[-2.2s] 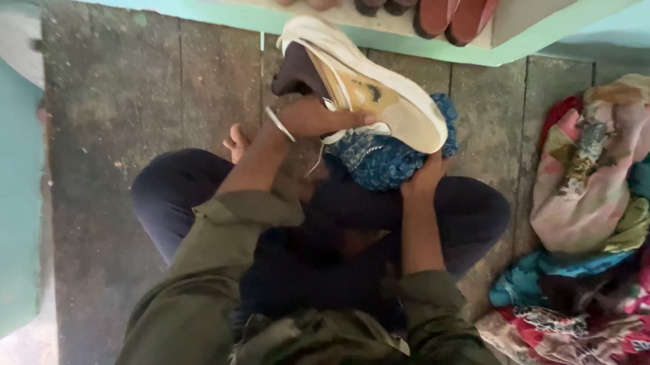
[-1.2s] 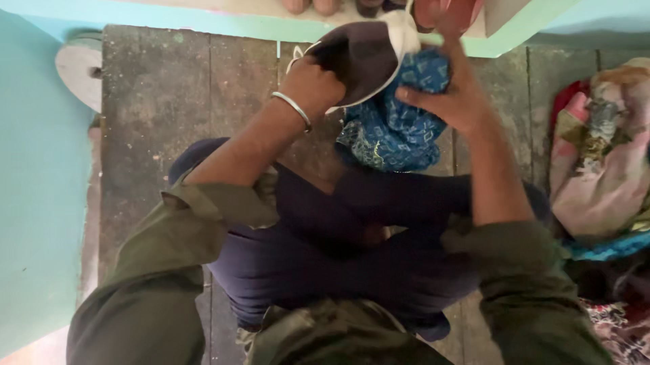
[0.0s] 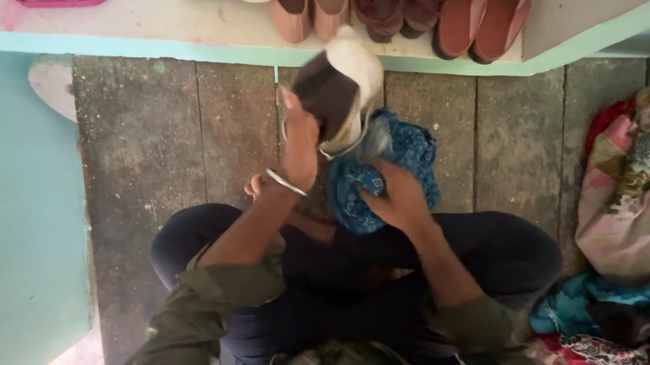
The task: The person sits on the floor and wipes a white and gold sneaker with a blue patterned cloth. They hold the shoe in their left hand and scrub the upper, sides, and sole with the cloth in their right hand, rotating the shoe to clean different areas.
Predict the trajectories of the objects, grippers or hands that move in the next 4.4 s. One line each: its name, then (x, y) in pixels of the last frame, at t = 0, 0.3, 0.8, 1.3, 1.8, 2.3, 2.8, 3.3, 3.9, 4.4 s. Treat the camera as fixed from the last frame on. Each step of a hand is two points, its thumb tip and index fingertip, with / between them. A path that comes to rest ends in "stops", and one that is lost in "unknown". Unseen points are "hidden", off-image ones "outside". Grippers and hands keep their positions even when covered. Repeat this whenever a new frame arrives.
white and gold sneaker: (340, 86) (341, 86) (343, 87) (331, 84) (339, 91) (347, 94) (333, 103) (355, 98) (341, 96) (332, 92)
blue patterned cloth: (386, 167) (391, 151) (383, 152) (387, 135) (379, 142) (397, 153) (396, 137) (399, 149) (385, 151) (376, 160)
left hand: (292, 102)/(306, 124) (285, 99)/(324, 88) (305, 101)/(325, 87) (309, 117)/(295, 84) (331, 112)/(360, 103) (327, 132)/(316, 94) (345, 118)/(362, 101) (331, 113)/(344, 97) (319, 114)/(320, 93) (298, 112)/(302, 93)
right hand: (363, 186)/(365, 153) (409, 149)/(432, 116) (350, 153)/(361, 126) (398, 126)/(424, 97) (353, 148)/(372, 120) (364, 161)/(376, 129) (350, 134)/(381, 103) (352, 159)/(379, 136) (376, 144)/(399, 121) (336, 164)/(359, 136)

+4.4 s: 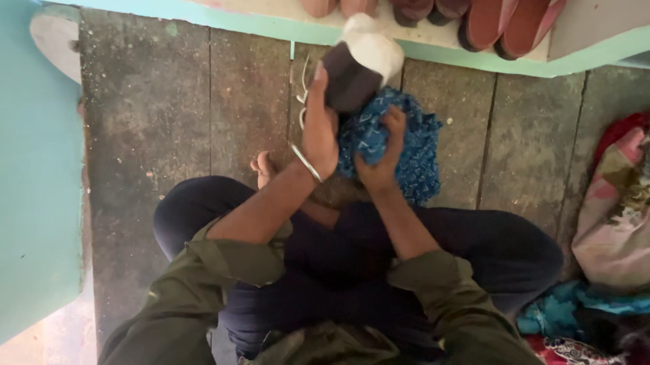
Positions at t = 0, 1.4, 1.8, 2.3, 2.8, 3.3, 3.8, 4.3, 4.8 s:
white and gold sneaker: (357, 69) (369, 61) (363, 76) (355, 75) (372, 85) (379, 115) (352, 153) (365, 123) (359, 118)
blue patterned cloth: (396, 142) (399, 121) (401, 143) (404, 118) (410, 146) (438, 135) (389, 138) (405, 141) (423, 124)
left hand: (321, 86)/(325, 69) (345, 80)/(361, 70) (330, 79)/(341, 66) (361, 98)/(382, 88) (343, 98)/(352, 83) (345, 82)/(355, 117) (350, 78)/(349, 113) (339, 68)/(353, 92) (338, 67)/(354, 86)
right hand: (355, 143)/(381, 115) (374, 133)/(398, 104) (368, 140)/(384, 115) (397, 121)/(426, 95) (380, 150)/(395, 121) (462, 128)/(460, 118) (385, 138)/(395, 103) (393, 124)/(409, 107) (423, 130)/(438, 99)

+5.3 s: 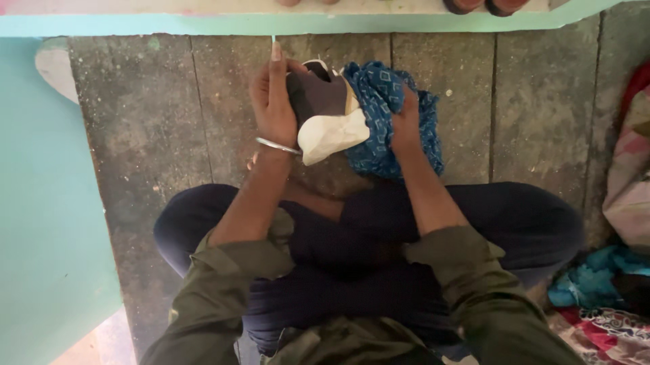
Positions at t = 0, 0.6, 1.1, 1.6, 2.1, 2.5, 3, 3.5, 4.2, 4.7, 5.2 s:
white and gold sneaker: (327, 109) (322, 111) (326, 120) (329, 88) (308, 92) (311, 96) (285, 93) (325, 101) (302, 92) (326, 98) (334, 73)
blue patterned cloth: (388, 120) (389, 101) (389, 128) (420, 105) (382, 123) (389, 104) (361, 112) (394, 126) (353, 99) (393, 125) (433, 90)
left hand: (275, 55)/(302, 76) (285, 56)/(310, 73) (285, 63)/(310, 87) (304, 83)/(302, 59) (262, 77)/(278, 67) (267, 82)/(276, 73) (263, 83)/(276, 76) (275, 85)/(289, 77) (282, 82)/(303, 70) (282, 79)/(301, 66) (293, 83)/(304, 62)
right hand: (379, 97)/(381, 80) (397, 96)/(407, 73) (373, 111)/(390, 82) (447, 78)/(428, 67) (378, 106)/(388, 86) (416, 69)/(418, 60) (322, 112)/(331, 82) (388, 114)/(397, 97) (339, 96)/(356, 64) (388, 109)/(397, 88) (456, 90)/(474, 84)

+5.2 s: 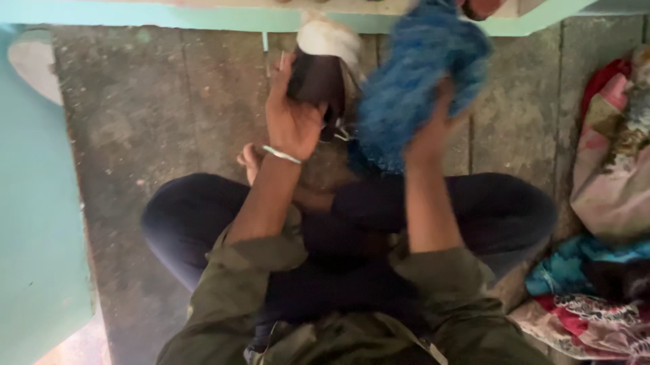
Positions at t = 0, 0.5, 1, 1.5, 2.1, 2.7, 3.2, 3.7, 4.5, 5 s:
white and gold sneaker: (325, 66) (325, 68) (329, 93) (293, 109) (309, 138) (348, 93) (356, 88) (355, 82) (366, 47) (342, 102)
blue patterned cloth: (418, 86) (388, 126) (446, 111) (353, 152) (377, 142) (407, 134) (447, 130) (429, 134) (355, 115) (399, 90)
left hand: (284, 74)/(295, 55) (291, 79)/(289, 67) (274, 60)/(320, 48) (303, 101)/(337, 82) (368, 178)/(372, 116) (315, 140)/(317, 132) (333, 76)/(347, 116) (328, 79)/(350, 72) (329, 110)/(353, 92) (322, 94)/(354, 93)
right hand: (440, 85)/(456, 81) (372, 139)/(386, 107) (502, 103)/(473, 76) (335, 158)/(343, 102) (351, 127)/(341, 113) (449, 122)/(429, 103) (498, 119)/(478, 99) (475, 128)/(454, 111) (322, 130)/(338, 92) (415, 83)/(434, 46)

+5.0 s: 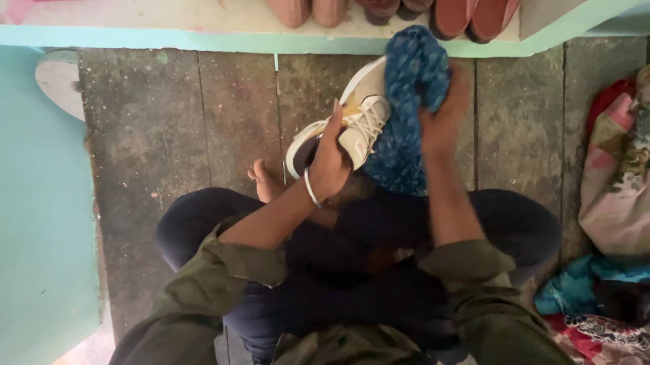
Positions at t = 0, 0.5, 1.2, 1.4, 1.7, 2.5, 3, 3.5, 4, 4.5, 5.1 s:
white and gold sneaker: (353, 117) (337, 112) (345, 107) (319, 127) (334, 121) (335, 121) (321, 132) (330, 133) (330, 133) (316, 135) (321, 135)
blue patterned cloth: (408, 106) (364, 143) (449, 97) (373, 134) (420, 111) (422, 122) (397, 138) (414, 120) (390, 158) (386, 145) (383, 149)
left hand: (335, 109)/(365, 109) (370, 144)/(385, 144) (364, 136)/(372, 136) (384, 159)/(387, 148) (383, 152)/(383, 141) (381, 153)/(381, 140) (376, 178)/(379, 157) (376, 171)/(376, 150) (379, 174)/(383, 154) (377, 181)/(382, 158) (384, 181)/(390, 158)
right hand: (423, 100)/(442, 67) (377, 159)/(369, 119) (471, 88)/(496, 66) (389, 142)/(408, 109) (431, 109)/(455, 75) (437, 106)/(464, 73) (370, 165)/(351, 128) (421, 115)/(438, 85) (368, 176)/(353, 148) (359, 172)/(348, 140) (352, 183)/(341, 155)

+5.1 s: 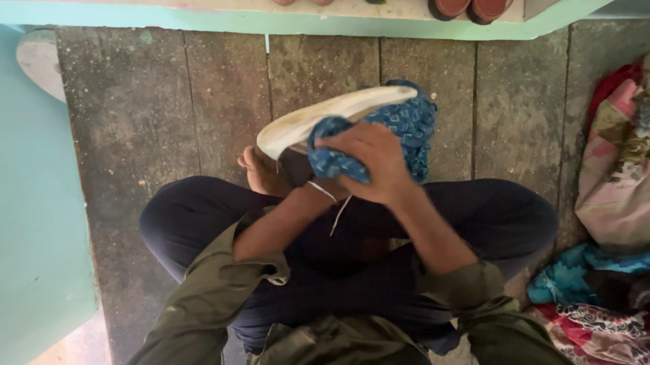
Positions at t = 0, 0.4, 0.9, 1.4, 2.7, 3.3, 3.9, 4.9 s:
white and gold sneaker: (315, 122) (358, 103) (369, 104) (344, 75) (366, 91) (328, 79) (335, 116) (312, 123)
blue patterned cloth: (376, 137) (462, 101) (427, 101) (386, 112) (447, 66) (386, 150) (402, 111) (383, 129)
left hand: (379, 169)/(386, 146) (368, 143)/(376, 134) (331, 116)/(358, 110) (287, 98)/(328, 86) (303, 103)/(358, 96) (285, 103)/(317, 80) (365, 155)/(368, 156) (360, 148)/(355, 117)
right hand: (344, 173)/(330, 145) (521, 88)/(500, 60) (426, 85)/(461, 60) (365, 133)/(403, 96) (446, 50)/(479, 28) (395, 175)/(418, 161) (395, 125)/(418, 96) (381, 145)/(384, 121)

